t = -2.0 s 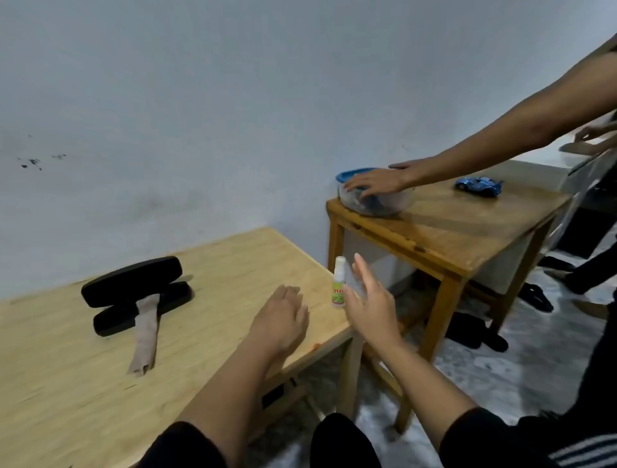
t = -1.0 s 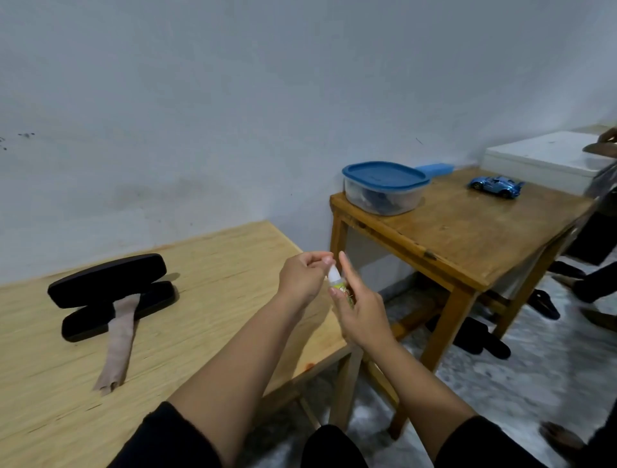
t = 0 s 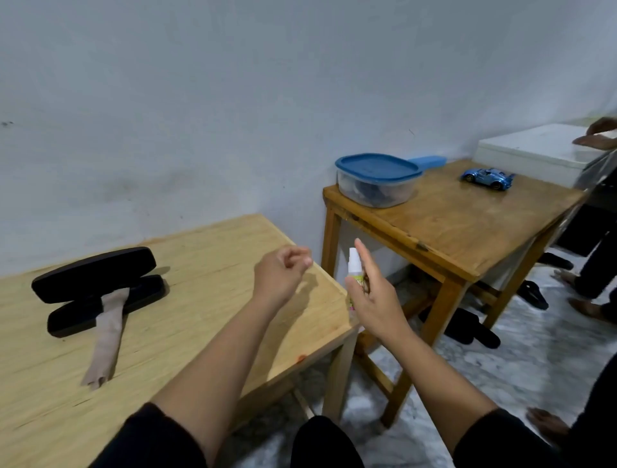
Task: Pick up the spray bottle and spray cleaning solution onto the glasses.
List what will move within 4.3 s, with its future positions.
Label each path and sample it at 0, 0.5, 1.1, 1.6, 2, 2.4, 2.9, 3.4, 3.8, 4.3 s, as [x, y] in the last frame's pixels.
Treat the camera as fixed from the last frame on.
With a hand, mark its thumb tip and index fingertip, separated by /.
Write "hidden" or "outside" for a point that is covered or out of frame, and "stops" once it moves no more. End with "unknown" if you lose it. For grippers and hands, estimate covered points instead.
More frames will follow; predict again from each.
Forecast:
small spray bottle with green label: [357, 274] [354, 280] [348, 278] [293, 243] [159, 229] outside outside outside outside outside
clear plastic bottle cap: [300, 262] [309, 302] [316, 300] hidden hidden hidden hidden hidden hidden hidden
left hand: [312, 259]/[312, 254] [317, 301]/[316, 290] [322, 299]/[312, 278] [220, 256]/[207, 243] [18, 264]/outside outside outside outside outside outside
right hand: [345, 272]/[355, 237] [342, 276]/[344, 247] [336, 272]/[334, 249] [283, 236]/[279, 214] [153, 224]/[141, 197] outside outside outside outside outside

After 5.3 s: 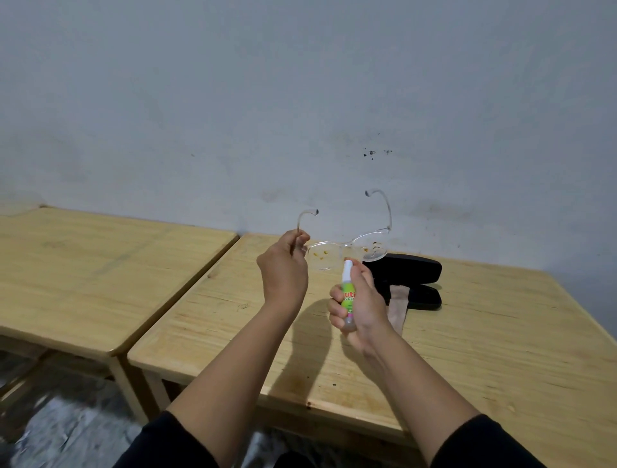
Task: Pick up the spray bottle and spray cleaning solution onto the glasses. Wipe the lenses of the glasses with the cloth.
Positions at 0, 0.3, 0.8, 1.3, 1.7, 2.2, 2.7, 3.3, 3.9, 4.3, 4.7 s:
small spray bottle with green label: [348, 292] [358, 297] [533, 318] outside outside outside stops
clear-framed glasses: [345, 248] [349, 247] [420, 266] [506, 306] [502, 310] [492, 305] [384, 279] [298, 281] [303, 282] [314, 286] [340, 292]
beige cleaning cloth: [398, 307] [398, 307] [398, 307] [398, 307] [398, 307] [398, 307] [398, 307] [398, 307] [390, 328] [390, 327] [385, 298]
left hand: [295, 239]/[309, 240] [296, 237]/[309, 236] [368, 248]/[380, 246] [445, 274]/[460, 274] [446, 277]/[456, 272] [435, 270]/[445, 267] [336, 256]/[347, 250] [256, 270]/[265, 261] [261, 271]/[270, 264] [272, 273]/[281, 267] [299, 275]/[308, 268]
right hand: [352, 265]/[342, 260] [358, 272]/[355, 261] [547, 293]/[544, 271] outside outside outside [491, 316]/[500, 292] [386, 289]/[378, 285] [384, 299]/[379, 287] [386, 320]/[389, 321] [387, 291]/[386, 300]

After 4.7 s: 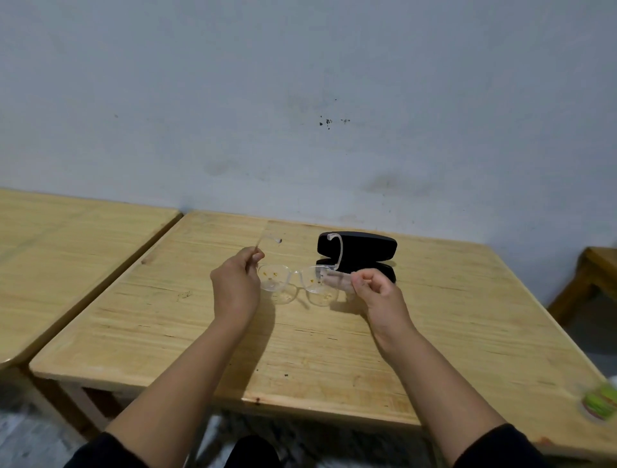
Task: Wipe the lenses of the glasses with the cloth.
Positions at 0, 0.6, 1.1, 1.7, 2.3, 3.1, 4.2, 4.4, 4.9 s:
clear-framed glasses: [294, 275] [332, 285] [336, 284] [352, 282] [331, 285] [372, 282] [347, 279] [344, 279] [375, 274]
beige cleaning cloth: [340, 281] [349, 282] [360, 280] [368, 280] [341, 310] [401, 268] [356, 299] [364, 299] [395, 262]
left hand: [248, 259]/[258, 251] [284, 270]/[294, 264] [290, 271]/[300, 267] [308, 269]/[319, 262] [285, 259]/[301, 259] [314, 293]/[334, 289] [290, 267]/[309, 264] [285, 270]/[307, 268] [313, 284]/[338, 281]
right hand: [343, 272]/[342, 282] [358, 272]/[360, 273] [370, 279]/[377, 277] [368, 273]/[376, 272] [349, 303]/[341, 298] [400, 271]/[402, 266] [365, 293]/[357, 294] [368, 294]/[363, 295] [401, 267]/[402, 257]

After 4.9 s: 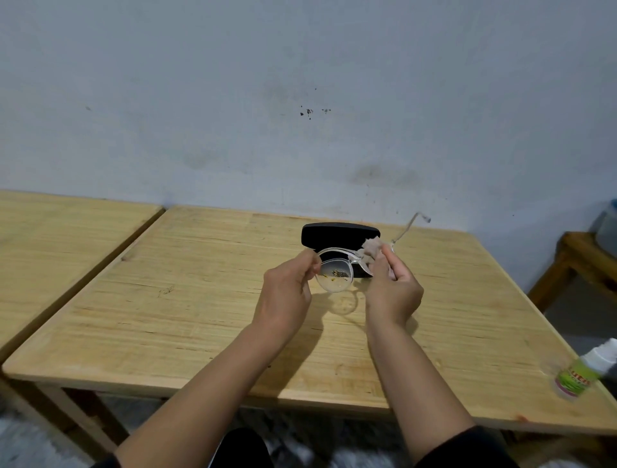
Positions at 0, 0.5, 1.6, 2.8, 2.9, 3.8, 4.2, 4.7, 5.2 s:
clear-framed glasses: [355, 263] [347, 256] [329, 266] [329, 258] [333, 258] [344, 253] [363, 252] [347, 257] [359, 251]
beige cleaning cloth: [373, 251] [360, 256] [340, 279] [327, 277] [321, 273] [324, 263] [332, 257] [315, 274] [335, 260]
left hand: [294, 276]/[318, 271] [284, 264]/[308, 256] [271, 256]/[293, 254] [274, 255]/[291, 250] [278, 256]/[295, 251] [288, 262]/[308, 258] [301, 264]/[321, 261] [287, 267]/[308, 260] [298, 280]/[321, 271]
right hand: [382, 256]/[383, 246] [358, 254]/[359, 249] [349, 274]/[340, 270] [333, 285]/[337, 277] [327, 280]/[331, 274] [333, 264]/[331, 250] [327, 265]/[326, 249] [317, 271]/[314, 265] [335, 266]/[338, 249]

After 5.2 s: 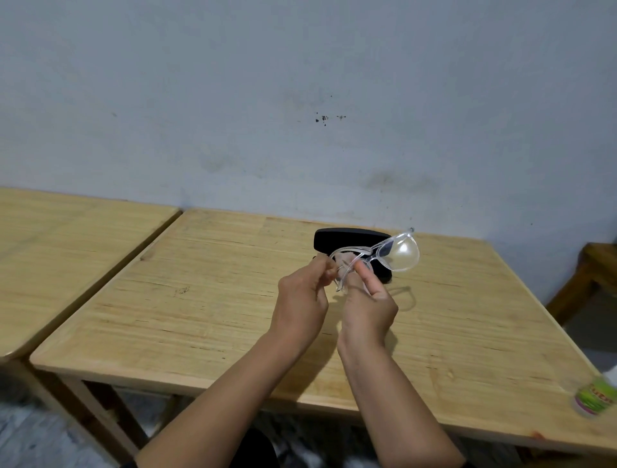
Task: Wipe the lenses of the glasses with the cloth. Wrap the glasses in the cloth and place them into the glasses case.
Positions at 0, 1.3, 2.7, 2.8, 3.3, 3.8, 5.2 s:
clear-framed glasses: [372, 258] [365, 253] [153, 272] [151, 273] [159, 273] stops
beige cleaning cloth: [347, 265] [346, 264] [270, 310] [269, 310] [274, 303] [319, 293] [374, 285]
left hand: [310, 284]/[334, 277] [315, 283]/[334, 278] [118, 314]/[123, 292] [121, 320]/[126, 297] [126, 315]/[139, 278] [311, 292]/[316, 287] [388, 236]/[380, 238]
right hand: [347, 271]/[351, 255] [354, 268]/[350, 254] [281, 308]/[272, 303] [281, 309]/[273, 304] [282, 302]/[274, 295] [323, 293]/[325, 275] [378, 243]/[387, 244]

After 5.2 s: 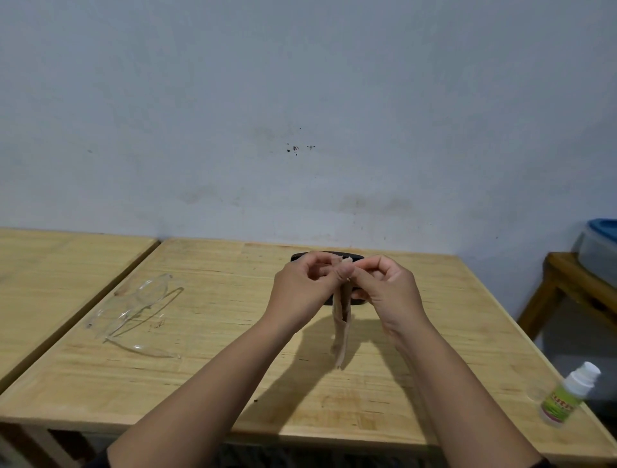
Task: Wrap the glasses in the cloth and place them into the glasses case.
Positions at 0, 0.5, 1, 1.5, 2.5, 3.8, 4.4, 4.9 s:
clear-framed glasses: [133, 309] [133, 309] [133, 309] [133, 309] [133, 309] [133, 309] [133, 309] [120, 310]
beige cleaning cloth: [342, 309] [344, 305] [336, 291] [332, 304] [343, 262] [335, 374] [315, 385] [315, 385]
left hand: [351, 261]/[345, 263] [335, 272]/[341, 263] [309, 261]/[313, 246] [309, 258]/[314, 256] [291, 238]/[295, 226] [312, 339]/[310, 325] [155, 328]/[163, 316] [108, 342]/[118, 332]
right hand: [345, 268]/[352, 269] [348, 271]/[343, 272] [370, 269]/[367, 266] [373, 275]/[366, 275] [396, 248]/[394, 234] [361, 335]/[357, 323] [212, 297]/[203, 291] [152, 303]/[140, 297]

